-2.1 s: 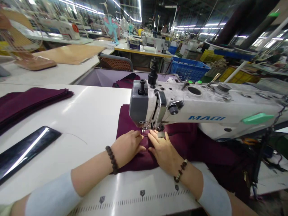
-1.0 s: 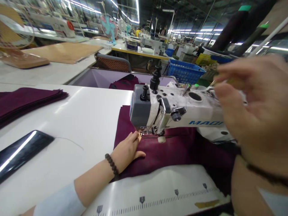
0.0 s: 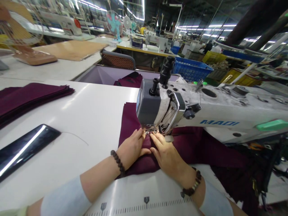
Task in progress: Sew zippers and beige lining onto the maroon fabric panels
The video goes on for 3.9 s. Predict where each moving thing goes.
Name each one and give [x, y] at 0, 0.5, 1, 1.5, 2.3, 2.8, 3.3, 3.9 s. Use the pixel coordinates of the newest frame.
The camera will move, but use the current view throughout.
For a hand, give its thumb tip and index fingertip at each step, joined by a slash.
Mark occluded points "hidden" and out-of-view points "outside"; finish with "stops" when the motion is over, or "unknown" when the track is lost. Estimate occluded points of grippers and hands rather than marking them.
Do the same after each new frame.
maroon fabric panel with zipper: [179, 146] [181, 146] [181, 145] [181, 145] [176, 168] [158, 180] [154, 176] [162, 186]
left hand: [151, 154]/[148, 134] [150, 152]/[147, 135] [149, 152]/[148, 132] [149, 149]/[147, 133] [141, 140]/[143, 135] [149, 160]/[149, 141] [146, 163]/[147, 141] outside/[156, 201]
right hand: [153, 146]/[149, 134] [154, 146]/[150, 134] [155, 144]/[149, 134] [154, 143]/[149, 133] [171, 173]/[164, 164] [156, 153]/[150, 139] [155, 152]/[149, 139] [160, 152]/[149, 154]

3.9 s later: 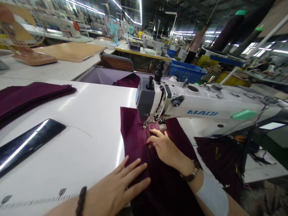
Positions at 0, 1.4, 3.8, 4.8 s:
maroon fabric panel with zipper: [158, 168] [159, 185] [154, 186] [153, 171]
left hand: [135, 201]/[152, 179] outside unknown
right hand: [156, 142]/[147, 144] [156, 158]/[154, 143] outside/[152, 195] [155, 159]/[148, 147]

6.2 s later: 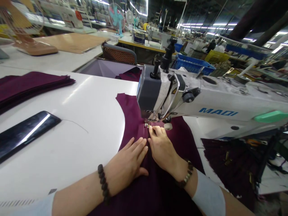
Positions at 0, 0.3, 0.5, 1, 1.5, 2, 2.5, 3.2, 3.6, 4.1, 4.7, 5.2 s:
maroon fabric panel with zipper: [152, 159] [151, 154] [151, 155] [151, 154] [150, 144] [150, 133] [150, 129] [149, 127] [149, 128] [152, 137] [155, 151] [155, 152]
left hand: [148, 174]/[148, 147] [147, 165]/[148, 141] [147, 162]/[148, 140] [143, 184]/[149, 156] [146, 164]/[149, 145] [145, 145]/[148, 132] [144, 139]/[149, 129] [144, 137]/[148, 129] [144, 137]/[148, 129] [137, 130]/[141, 126] [149, 147]/[145, 127] [149, 147]/[146, 128]
right hand: [150, 138]/[148, 127] [149, 132]/[147, 124] [150, 131]/[148, 123] [157, 158]/[149, 142] [156, 146]/[150, 133] [153, 133]/[149, 126] [154, 128]/[150, 132] [155, 129]/[152, 132] [155, 129]/[151, 131] [161, 146]/[161, 134] [151, 136]/[148, 124] [152, 135]/[148, 125]

